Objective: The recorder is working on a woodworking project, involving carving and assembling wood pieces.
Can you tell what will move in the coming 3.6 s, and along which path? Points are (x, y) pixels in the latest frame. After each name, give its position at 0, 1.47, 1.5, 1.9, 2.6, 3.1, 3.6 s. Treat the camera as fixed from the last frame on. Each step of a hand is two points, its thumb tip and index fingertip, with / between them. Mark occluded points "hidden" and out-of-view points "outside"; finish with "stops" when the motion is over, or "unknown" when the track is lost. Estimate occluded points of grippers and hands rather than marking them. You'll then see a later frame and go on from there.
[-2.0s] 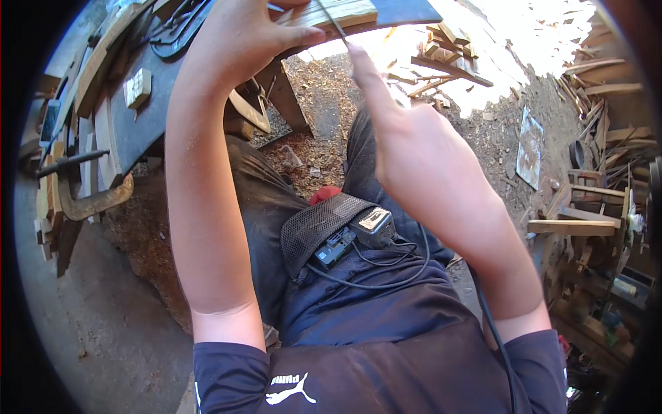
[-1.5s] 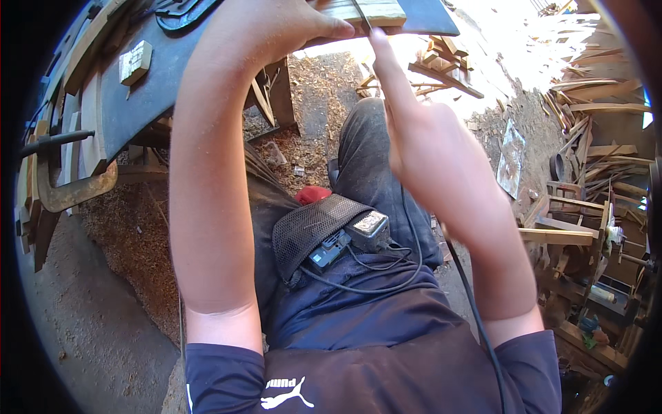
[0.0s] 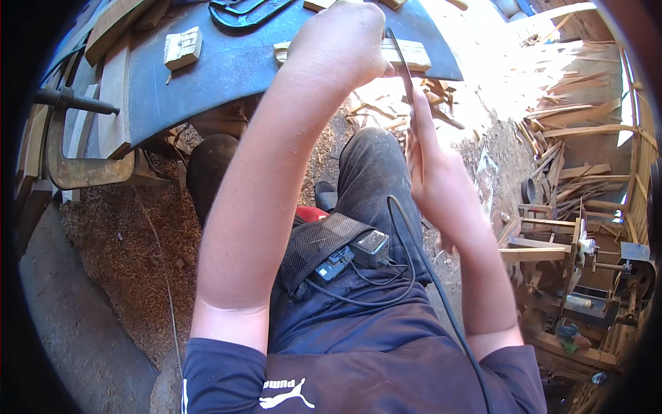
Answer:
hacksaw blade with cloth-wrapped handle: (408, 85) (402, 67) (398, 54) (392, 37) (400, 47) (377, 41) (417, 86)
left hand: (381, 56)/(366, 54) (385, 62)/(362, 35) (389, 60)/(360, 42) (397, 59)/(364, 49) (386, 54)/(373, 51) (373, 59)/(351, 49) (388, 70)/(380, 51)
right hand: (412, 132)/(415, 84) (411, 143)/(416, 88) (406, 125)/(410, 71) (401, 109)/(406, 54) (408, 114)/(411, 66) (401, 112)/(394, 56) (423, 121)/(419, 76)

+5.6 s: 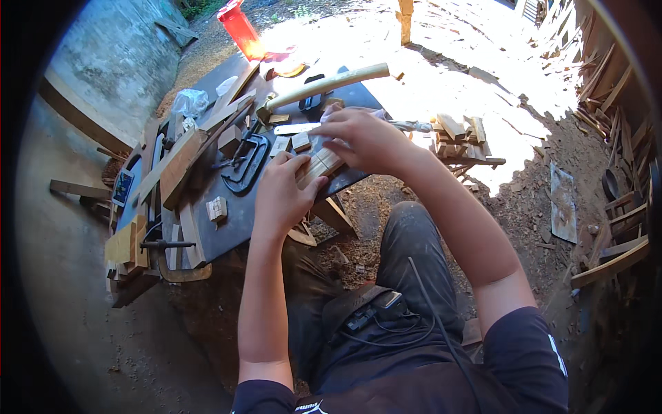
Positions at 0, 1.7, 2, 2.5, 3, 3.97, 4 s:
left hand: (322, 180)/(306, 160) (334, 189)/(315, 160) (330, 183)/(310, 158) (333, 182)/(315, 160) (339, 193)/(330, 165) (271, 128)/(274, 123) (269, 129)/(272, 125)
right hand: (326, 148)/(312, 131) (352, 174)/(335, 145) (350, 163)/(335, 139) (371, 124)/(355, 122) (368, 131)/(354, 130) (363, 133)/(356, 127) (363, 133)/(356, 126)

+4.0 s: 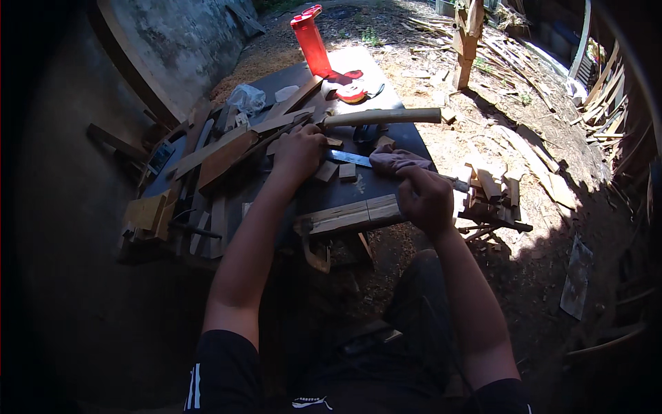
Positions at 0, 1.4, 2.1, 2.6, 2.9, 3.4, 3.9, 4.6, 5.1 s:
hacksaw blade with cloth-wrapped handle: (391, 162) (398, 224) (388, 238) (384, 208) (381, 204) (377, 200) (398, 241) (404, 241) (387, 213)
left hand: (319, 150)/(322, 146) (381, 216)/(371, 196) (366, 215)/(363, 208) (363, 195)/(357, 184) (370, 203)/(362, 183) (371, 216)/(364, 191) (374, 210)/(367, 189) (372, 210)/(363, 184) (371, 207)/(362, 179)
right hand: (406, 180)/(402, 172) (413, 261)/(410, 221) (399, 282)/(394, 233) (405, 259)/(392, 207) (404, 244)/(385, 196) (397, 250)/(385, 203) (414, 285)/(401, 234) (413, 271)/(418, 265) (398, 243)/(406, 240)

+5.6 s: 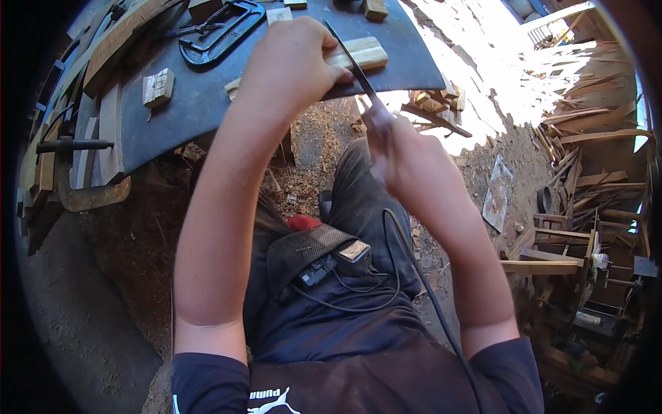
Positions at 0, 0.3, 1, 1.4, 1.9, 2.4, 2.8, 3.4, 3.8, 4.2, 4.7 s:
hacksaw blade with cloth-wrapped handle: (376, 110) (375, 94) (400, 147) (375, 81) (408, 129) (401, 160) (375, 85) (379, 77) (393, 137) (401, 121) (408, 49)
left hand: (345, 76)/(329, 44) (352, 72)/(338, 45) (337, 63)/(332, 59) (364, 62)/(346, 57) (346, 60)/(340, 59) (347, 66)/(344, 65) (359, 65)/(350, 37) (357, 71)/(348, 67) (366, 78)/(360, 55) (359, 100)/(356, 67) (352, 100)/(348, 64)
right hand: (381, 134)/(390, 135) (378, 126)/(389, 126) (383, 147)/(394, 138) (372, 104)/(378, 97) (395, 136)/(400, 130) (393, 165)/(401, 163) (377, 111)/(373, 96) (378, 111)/(382, 105) (380, 157)/(393, 155) (405, 147)/(410, 142) (429, 74)/(437, 44)

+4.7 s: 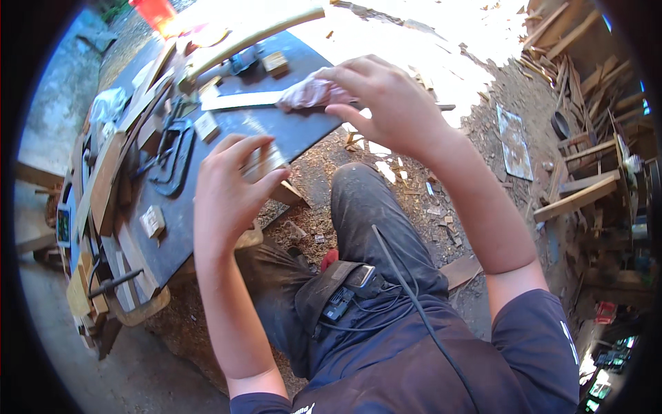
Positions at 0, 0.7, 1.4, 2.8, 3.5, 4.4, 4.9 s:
small pale wood end block: (255, 154) (255, 154) (255, 154) (353, 223) outside (350, 375) (409, 383)
left hand: (284, 174)/(268, 143) (256, 182)/(245, 153) (197, 248)/(163, 229) (302, 183)/(282, 150) (356, 263)/(344, 234) (349, 250)/(346, 215) (359, 247)/(368, 214)
right hand: (337, 106)/(326, 74) (403, 202)/(401, 198) (357, 201)/(351, 188) (363, 211)/(355, 183) (365, 231)/(358, 223) (359, 218)/(353, 209) (375, 226)/(365, 208)

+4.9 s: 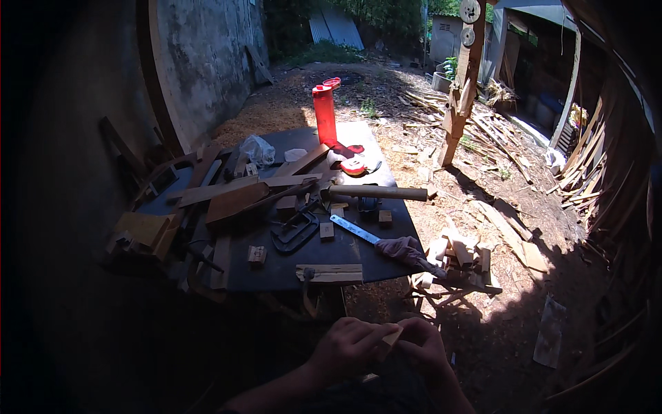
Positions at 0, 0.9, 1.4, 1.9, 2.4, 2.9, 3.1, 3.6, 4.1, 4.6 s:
small pale wood end block: (389, 341) (391, 345) (393, 350) (390, 345) (392, 349) (392, 353) (393, 353) (395, 349) (393, 348) (346, 312)
left hand: (379, 349)/(396, 327) (380, 354)/(396, 331) (385, 358)/(401, 335) (383, 354)/(397, 329) (386, 352)/(399, 333) (380, 362)/(400, 337) (383, 359)/(401, 335) (385, 357)/(403, 337) (383, 357)/(399, 336) (352, 320)/(341, 294)
right hand: (395, 344)/(395, 331) (398, 346)/(401, 328) (399, 352)/(398, 335) (398, 348)/(394, 330) (398, 348)/(394, 325) (398, 352)/(393, 324) (399, 351)/(395, 323) (396, 353)/(390, 331) (396, 349)/(394, 325) (383, 331)/(379, 306)

